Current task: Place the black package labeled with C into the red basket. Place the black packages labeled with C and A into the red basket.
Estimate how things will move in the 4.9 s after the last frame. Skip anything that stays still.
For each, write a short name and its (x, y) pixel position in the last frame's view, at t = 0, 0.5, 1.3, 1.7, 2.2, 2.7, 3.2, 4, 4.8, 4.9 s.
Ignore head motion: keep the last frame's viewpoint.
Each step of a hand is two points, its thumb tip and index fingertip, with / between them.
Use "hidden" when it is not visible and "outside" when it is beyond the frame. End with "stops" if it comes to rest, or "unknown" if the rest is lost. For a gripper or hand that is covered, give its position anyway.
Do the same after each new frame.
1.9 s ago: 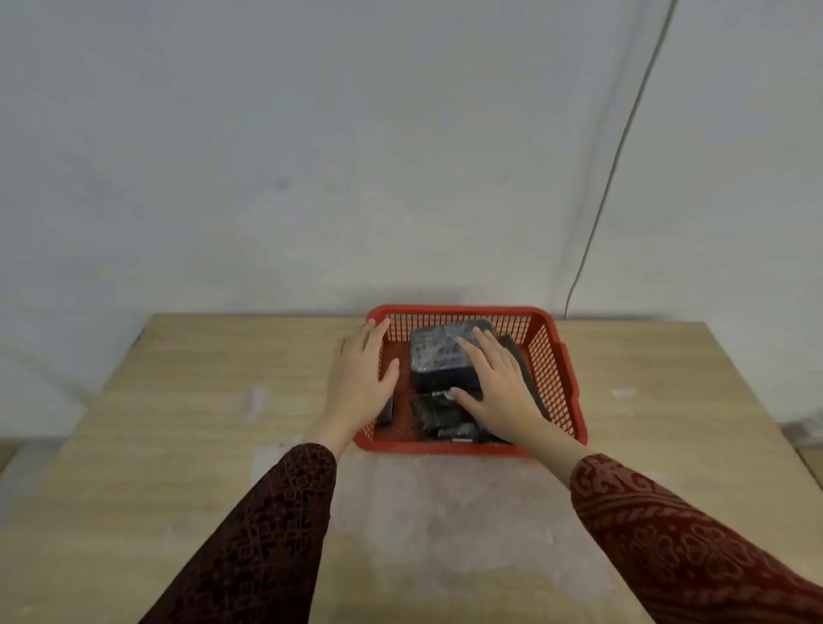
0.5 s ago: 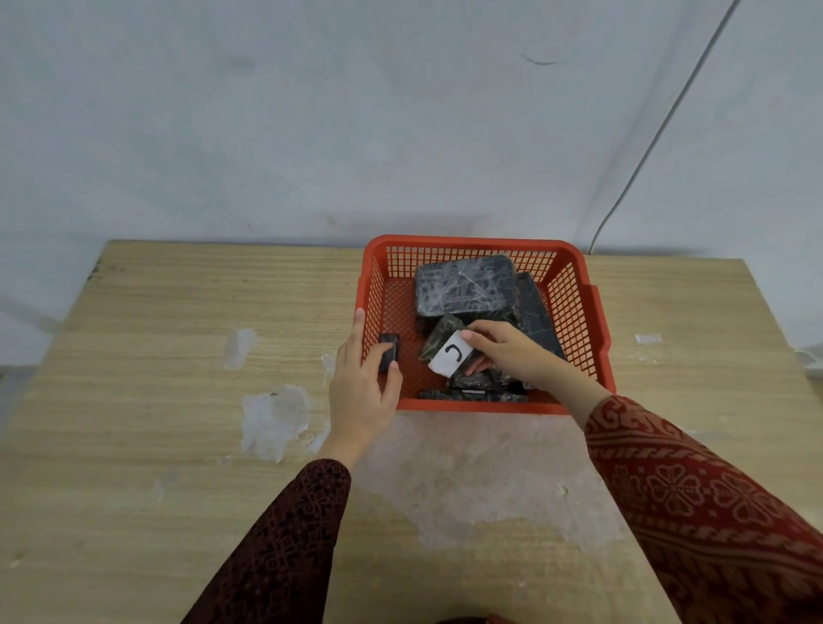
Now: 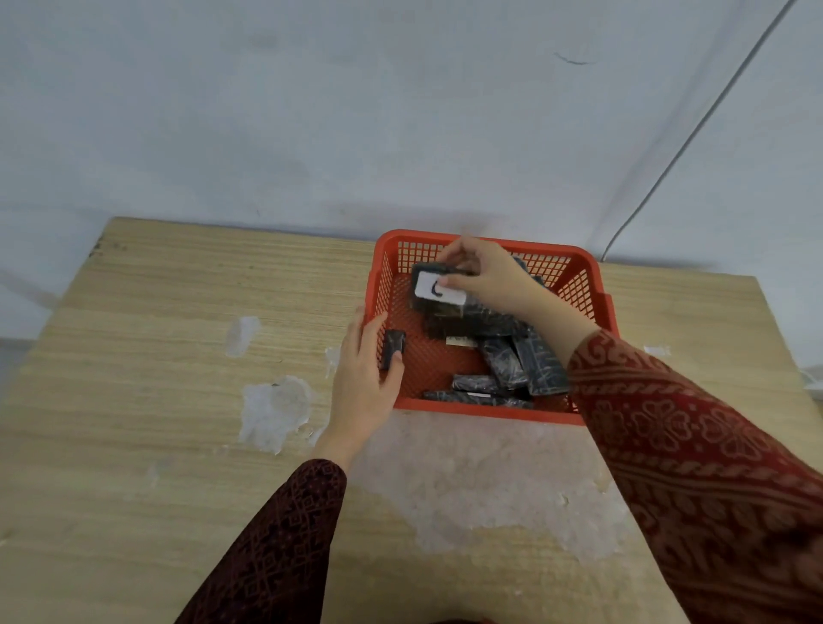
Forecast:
small greenish-black package labeled C: (437, 289) (406, 273) (402, 286) (401, 286) (416, 286) stops
small black package with wide C label: (503, 362) (503, 362) (503, 362) (503, 362) (503, 362) (503, 362) (503, 362) (501, 353) (492, 318) (475, 300)
large thick black package labeled A: (478, 313) (478, 313) (478, 313) (478, 313) (498, 293) (393, 288) (275, 370) (278, 380) stops
left hand: (394, 347)/(384, 312) (375, 324)/(368, 284) (375, 322)/(367, 282) (377, 325)/(372, 290) (464, 288)/(439, 282) (343, 277)/(314, 261) (238, 377)/(212, 378) (411, 343)/(404, 310) (411, 351)/(404, 336) (411, 352)/(404, 337)
right hand: (438, 280)/(437, 265) (419, 260)/(415, 265) (419, 290)/(406, 263) (414, 288)/(414, 276) (524, 305)/(544, 286) (453, 352)/(472, 313) (435, 412)/(450, 416) (489, 374)/(514, 356) (488, 316)/(496, 312) (476, 306)/(486, 300)

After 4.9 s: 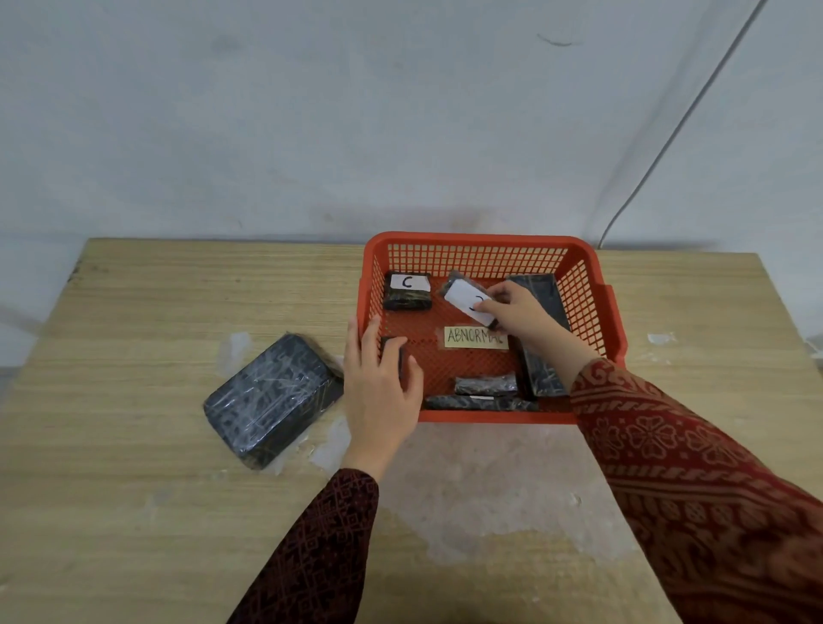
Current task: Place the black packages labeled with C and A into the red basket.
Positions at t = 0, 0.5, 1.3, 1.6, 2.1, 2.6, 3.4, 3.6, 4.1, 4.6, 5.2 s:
small black package with wide C label: (471, 301) (450, 304) (420, 323) (413, 321) stops
small slim black package labeled A: (485, 385) (485, 385) (485, 385) (485, 385) (480, 386) (494, 338) (452, 349) (433, 351) (421, 347) (412, 344) (412, 344)
small short black package labeled A: (403, 362) (403, 362) (403, 362) (403, 362) (403, 362) (403, 362) (403, 362) (403, 362) (403, 362) (395, 352) (420, 356)
left hand: (408, 361)/(400, 345) (408, 358)/(402, 346) (407, 358)/(402, 347) (408, 359)/(403, 348) (408, 360)/(404, 351) (409, 362)/(405, 353) (386, 350)/(360, 311) (384, 354)/(354, 309) stops
right hand: (472, 306)/(482, 299) (442, 308)/(467, 294) (419, 320)/(451, 309) (430, 320)/(452, 310) (498, 388)/(476, 372) (491, 340)/(478, 326) (455, 354)/(455, 345) (441, 350)/(445, 342) (431, 344)/(436, 332) (387, 361)/(398, 341) (430, 373)/(425, 348)

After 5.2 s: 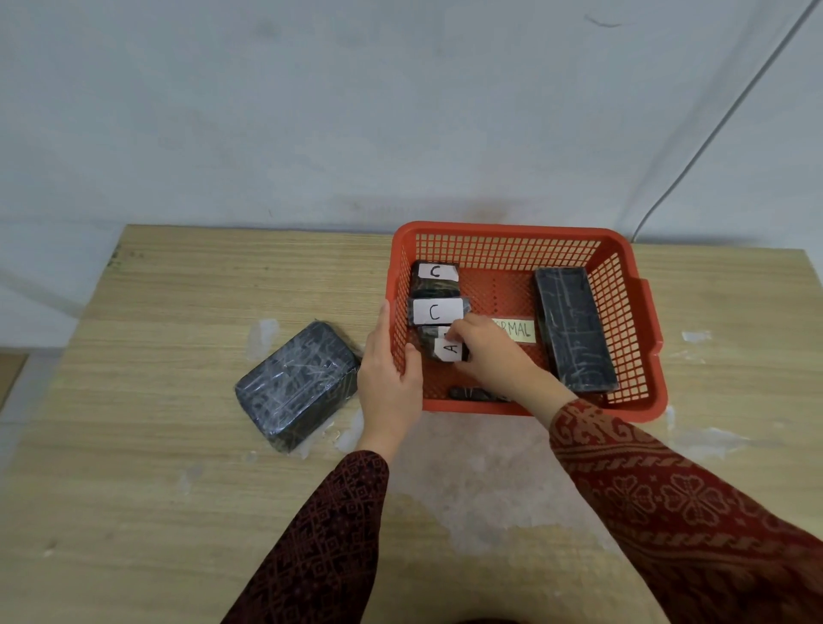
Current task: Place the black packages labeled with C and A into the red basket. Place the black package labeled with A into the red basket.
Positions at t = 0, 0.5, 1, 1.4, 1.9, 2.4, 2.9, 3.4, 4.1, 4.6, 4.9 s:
small short black package labeled A: (445, 347) (440, 358) (429, 356) stops
long thin black package labeled B: (476, 394) (476, 394) (476, 394) (507, 400) (470, 379) (455, 382) (473, 385) stops
long flat black package labeled A: (575, 327) (575, 327) (575, 327) (575, 327) (575, 327) (575, 327) (581, 326) (577, 322) (568, 316) (544, 337) (541, 308)
left hand: (406, 344)/(383, 300) (394, 340)/(384, 301) (401, 342)/(387, 302) (400, 344)/(387, 302) (400, 340)/(387, 301) (398, 340)/(388, 301) (443, 331)/(439, 302) (561, 282)/(553, 268) (526, 275)/(501, 275) (503, 315)/(493, 304) (518, 311)/(479, 281)
right hand: (456, 364)/(451, 339) (460, 368)/(457, 342) (495, 392)/(493, 371) (499, 396)/(490, 390) (472, 392)/(465, 368) (453, 389)/(456, 365) (562, 378)/(582, 348) (536, 381)/(588, 329) (657, 288)/(645, 290) (586, 360)/(618, 305) (572, 330)/(630, 290)

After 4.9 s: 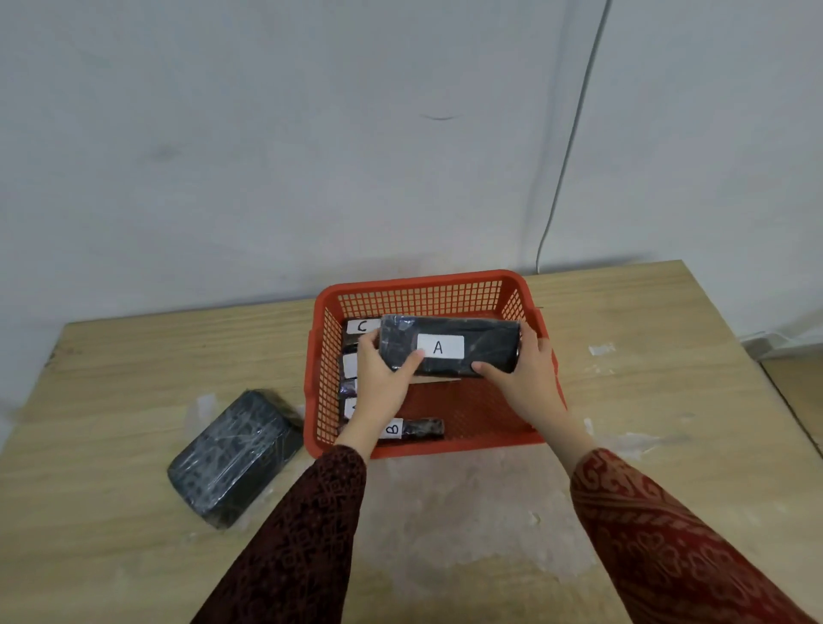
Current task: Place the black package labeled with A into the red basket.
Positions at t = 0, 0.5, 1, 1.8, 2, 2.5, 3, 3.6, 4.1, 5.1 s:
long flat black package labeled A: (449, 346) (455, 318) (448, 320) (456, 323) stops
large thick black package labeled A: (235, 457) (235, 457) (235, 457) (183, 443) (219, 376) (415, 398) (420, 406) (414, 354) (450, 389) (464, 364)
left hand: (423, 352)/(389, 330) (437, 338)/(398, 294) (418, 330)/(403, 297) (142, 459)/(111, 451) (154, 424)/(106, 387) (335, 423)/(330, 388) (351, 392)/(342, 355) (380, 360)/(345, 329) (413, 420)/(411, 363) (447, 370)/(415, 358)
right hand: (473, 362)/(520, 319) (477, 349)/(488, 313) (427, 375)/(430, 333) (199, 416)/(223, 374) (296, 317)/(298, 320) (497, 400)/(498, 405) (479, 383)/(481, 363) (463, 375)/(451, 359) (493, 365)/(493, 328) (481, 388)/(512, 345)

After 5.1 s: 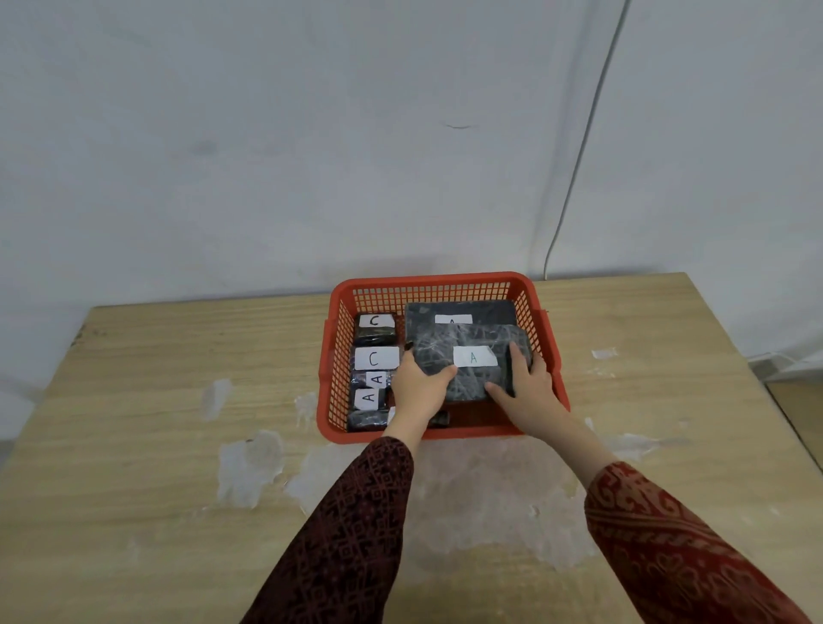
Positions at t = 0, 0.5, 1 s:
left hand: (455, 364)/(424, 351) (455, 375)/(415, 353) (443, 396)/(436, 368)
right hand: (486, 382)/(518, 343) (485, 393)/(503, 355) (473, 414)/(484, 397)

